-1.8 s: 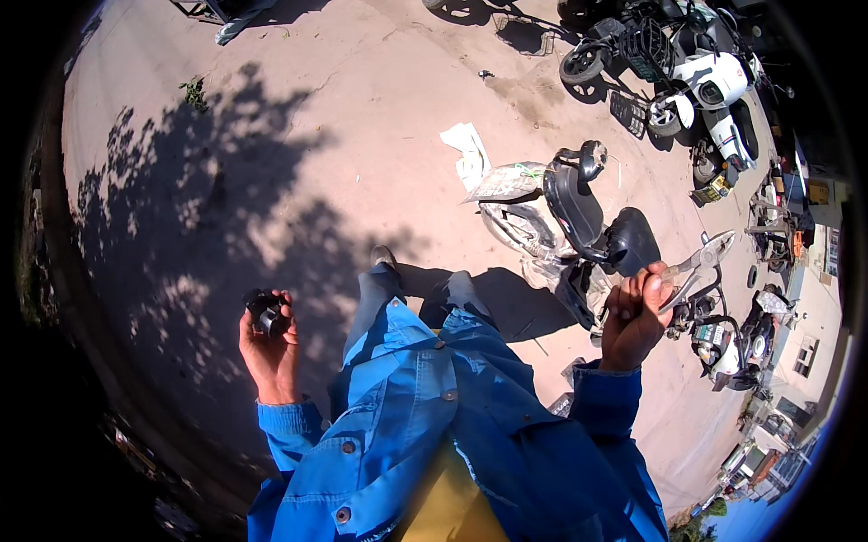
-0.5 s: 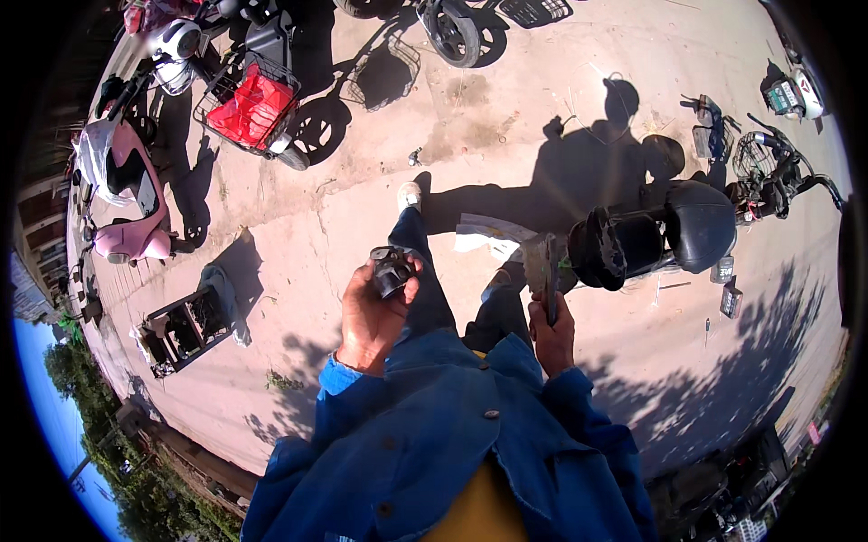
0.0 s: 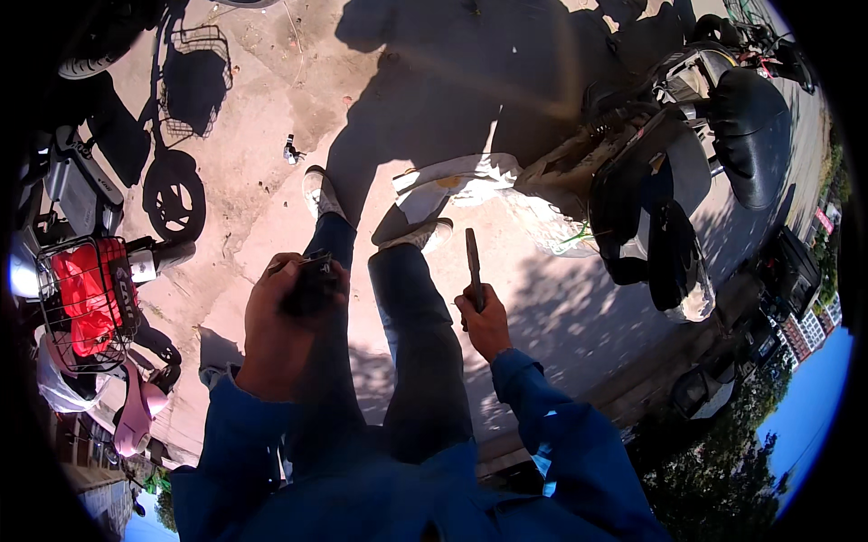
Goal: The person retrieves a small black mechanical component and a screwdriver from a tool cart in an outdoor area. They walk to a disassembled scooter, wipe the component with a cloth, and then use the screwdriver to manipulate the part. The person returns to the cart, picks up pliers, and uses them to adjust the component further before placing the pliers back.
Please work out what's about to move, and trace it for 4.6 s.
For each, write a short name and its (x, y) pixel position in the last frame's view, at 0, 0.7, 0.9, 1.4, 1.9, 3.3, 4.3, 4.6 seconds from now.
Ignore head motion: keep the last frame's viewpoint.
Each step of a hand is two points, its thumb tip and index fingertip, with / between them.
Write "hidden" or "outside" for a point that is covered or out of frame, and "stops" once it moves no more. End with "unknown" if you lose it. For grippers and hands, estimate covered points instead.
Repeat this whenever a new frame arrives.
small black mechanical component: (312, 286) (394, 150) (386, 142) (374, 129) (379, 128) (376, 130) (401, 132) (435, 150)
gray all-metal pliers: (473, 268) (452, 175) (423, 161) (414, 122) (408, 123) (407, 126) (427, 164) (468, 204)
white cloth rag: (452, 184) (458, 178) (435, 161) (417, 139) (418, 137) (424, 142) (444, 174) (463, 220)
left hand: (283, 264)/(306, 258) (393, 138)/(389, 141) (387, 135)/(381, 135) (371, 118)/(371, 121) (373, 115)/(372, 121) (374, 118)/(372, 124) (403, 117)/(407, 122) (443, 155)/(441, 143)
right hand: (457, 299)/(465, 298) (444, 191)/(456, 184) (421, 176)/(427, 168) (400, 130)/(407, 131) (399, 133)/(407, 130) (397, 133)/(402, 132) (438, 187)/(439, 186) (476, 226)/(479, 217)

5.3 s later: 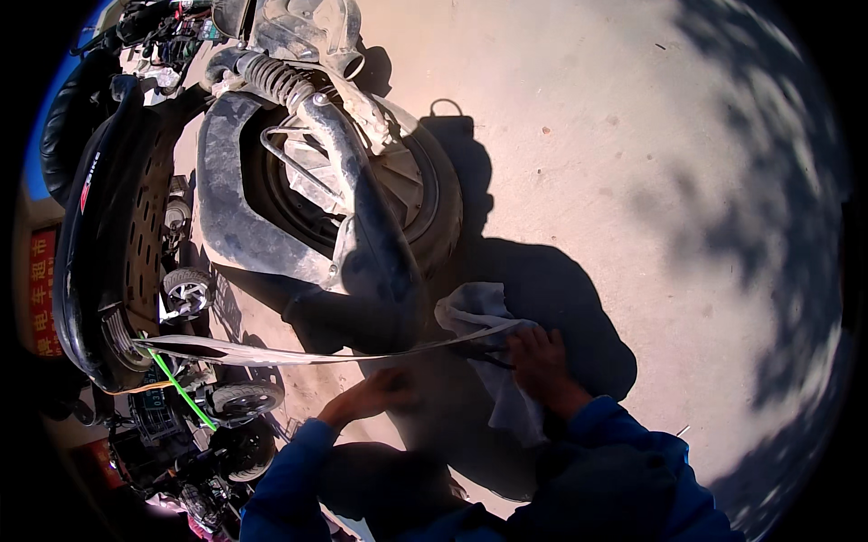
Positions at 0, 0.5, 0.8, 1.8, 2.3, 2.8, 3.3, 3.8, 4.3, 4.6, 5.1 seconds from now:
small black mechanical component: (403, 393) (393, 435) (389, 427) (322, 432) (336, 432) (327, 440) (317, 447) (331, 440) (321, 441) (322, 441) (329, 432)
gray all-metal pliers: (481, 352) (496, 355) (487, 346) (377, 439) (390, 439) (373, 448) (379, 442) (377, 442) (375, 424) (369, 415) (366, 416)
white cloth rag: (496, 359) (501, 363) (509, 380) (466, 436) stops
left hand: (416, 399)/(418, 380) (400, 438)/(399, 430) (381, 423)/(387, 417) (301, 419)/(316, 416) (319, 425)/(332, 419) (311, 433)/(322, 426) (306, 443)/(312, 435) (319, 436)/(326, 425) (328, 450)/(311, 434) (334, 452)/(312, 437) (345, 437)/(323, 431)
right hand: (517, 354)/(513, 342) (523, 348)/(518, 336) (521, 349)/(514, 333) (400, 466)/(377, 431) (410, 466)/(412, 451) (402, 479)/(386, 455) (407, 468)/(384, 441) (401, 471)/(391, 446) (404, 452)/(396, 438) (405, 444)/(387, 434) (398, 445)/(390, 438)

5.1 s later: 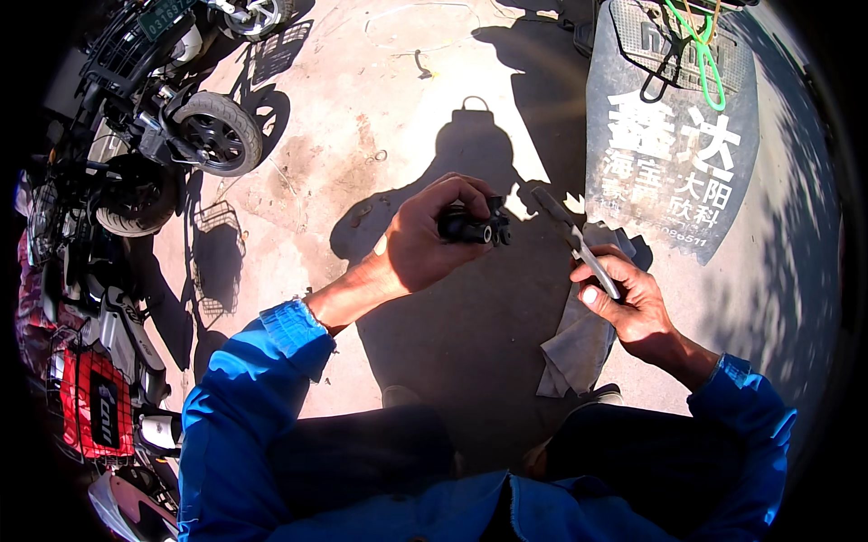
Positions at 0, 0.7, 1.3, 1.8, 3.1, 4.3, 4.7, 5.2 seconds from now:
small black mechanical component: (475, 225) (493, 221) (449, 153) (430, 133) (449, 188) (449, 184) (425, 181) (429, 176)
gray all-metal pliers: (576, 241) (576, 238) (578, 238) (580, 240) (547, 245) stops
left hand: (482, 248)/(481, 216) (480, 244)/(484, 209) (442, 179)/(429, 139) (424, 153)/(410, 118) (426, 160)/(455, 182) (424, 159)/(462, 165) (406, 152)/(437, 161) (403, 146)/(435, 155)
right hand: (583, 294)/(575, 281) (584, 290)/(577, 279) (582, 290)/(578, 279) (583, 289)/(577, 275) (568, 306)/(547, 270) (565, 301)/(554, 265) (562, 307)/(551, 269) (564, 308)/(552, 272)

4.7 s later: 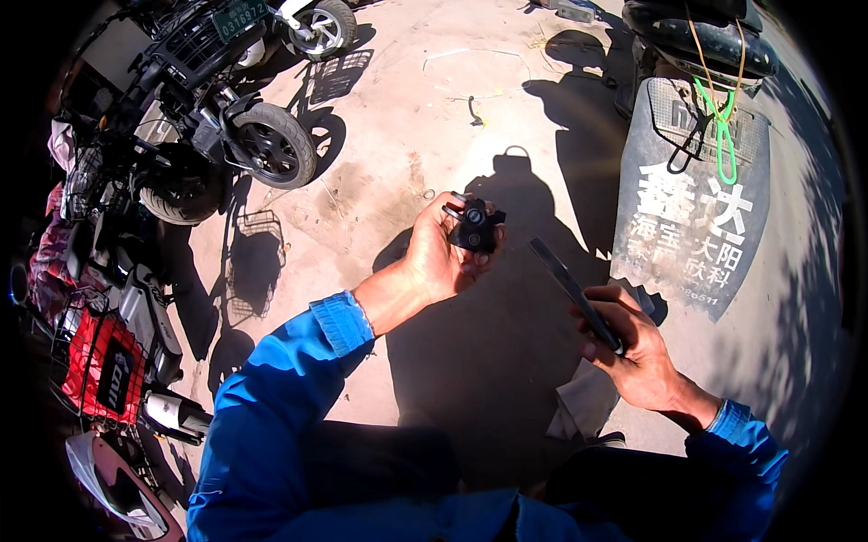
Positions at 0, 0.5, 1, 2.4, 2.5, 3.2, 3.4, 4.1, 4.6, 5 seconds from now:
small black mechanical component: (475, 226) (478, 222) (488, 222) (522, 236) (522, 236) (519, 231) (501, 210) (239, 415) hidden hidden
gray all-metal pliers: (575, 294) (577, 293) (578, 291) (583, 280) (583, 280) (587, 275) (579, 259) (599, 361) hidden hidden
left hand: (461, 199)/(487, 210) (459, 193)/(486, 205) (464, 197)/(493, 198) (524, 242)/(523, 205) (525, 244)/(524, 205) (521, 238)/(524, 201) (500, 215)/(504, 182) (238, 426)/(231, 390) unknown
right hand: (581, 349)/(575, 315) (583, 351)/(576, 318) (584, 349)/(576, 317) (587, 331)/(580, 302) (586, 331)/(580, 302) (586, 318)/(579, 296) (582, 303)/(574, 277) (620, 415)/(605, 405) unknown

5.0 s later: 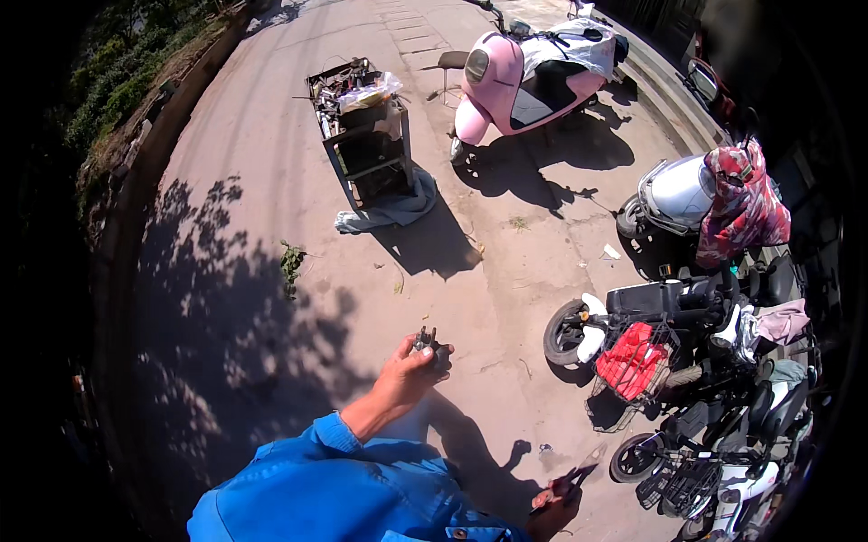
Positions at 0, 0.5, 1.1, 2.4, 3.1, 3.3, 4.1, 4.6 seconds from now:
small black mechanical component: (433, 352) (242, 261) (240, 204) (244, 95) (246, 86) (246, 89) (251, 88) (244, 105)
gray all-metal pliers: (567, 485) (404, 225) (334, 150) (307, 106) (276, 70) (275, 73) (285, 72) (313, 128)
left hand: (428, 350)/(429, 338) (235, 256)/(240, 250) (233, 202)/(236, 200) (242, 95)/(246, 93) (238, 82)/(251, 87) (241, 84)/(250, 88) (253, 81)/(256, 89) (235, 105)/(241, 106)
right hand: (556, 487)/(556, 482) (397, 252)/(402, 253) (334, 165)/(340, 157) (300, 113)/(302, 117) (283, 68)/(281, 65) (286, 69)/(280, 65) (291, 69)/(288, 69) (316, 128)/(321, 128)

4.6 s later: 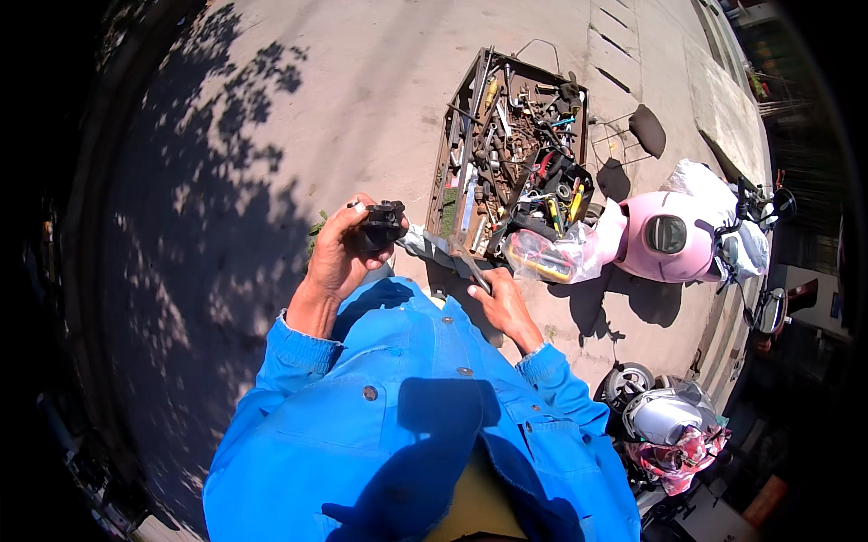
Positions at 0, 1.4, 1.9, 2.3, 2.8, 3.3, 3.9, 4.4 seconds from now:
small black mechanical component: (381, 225) (329, 229) (349, 228) (357, 241) (401, 247) (397, 246) (402, 234) (409, 240)
red-handled needle-nose pliers: (545, 167) (545, 167) (567, 168) (590, 170) (511, 313) (459, 299) (475, 290) (478, 301)
left hand: (359, 203)/(373, 209) (321, 241)/(335, 199) (357, 243)/(355, 195) (375, 263)/(358, 205) (372, 254)/(415, 210) (353, 223)/(402, 215) (359, 208)/(409, 206) (376, 225)/(414, 207)
right hand: (475, 291)/(480, 277) (549, 179)/(561, 169) (549, 178)/(549, 173) (586, 177)/(589, 180) (516, 351)/(492, 321) (467, 345)/(477, 325) (485, 338)/(495, 320) (488, 349)/(504, 325)

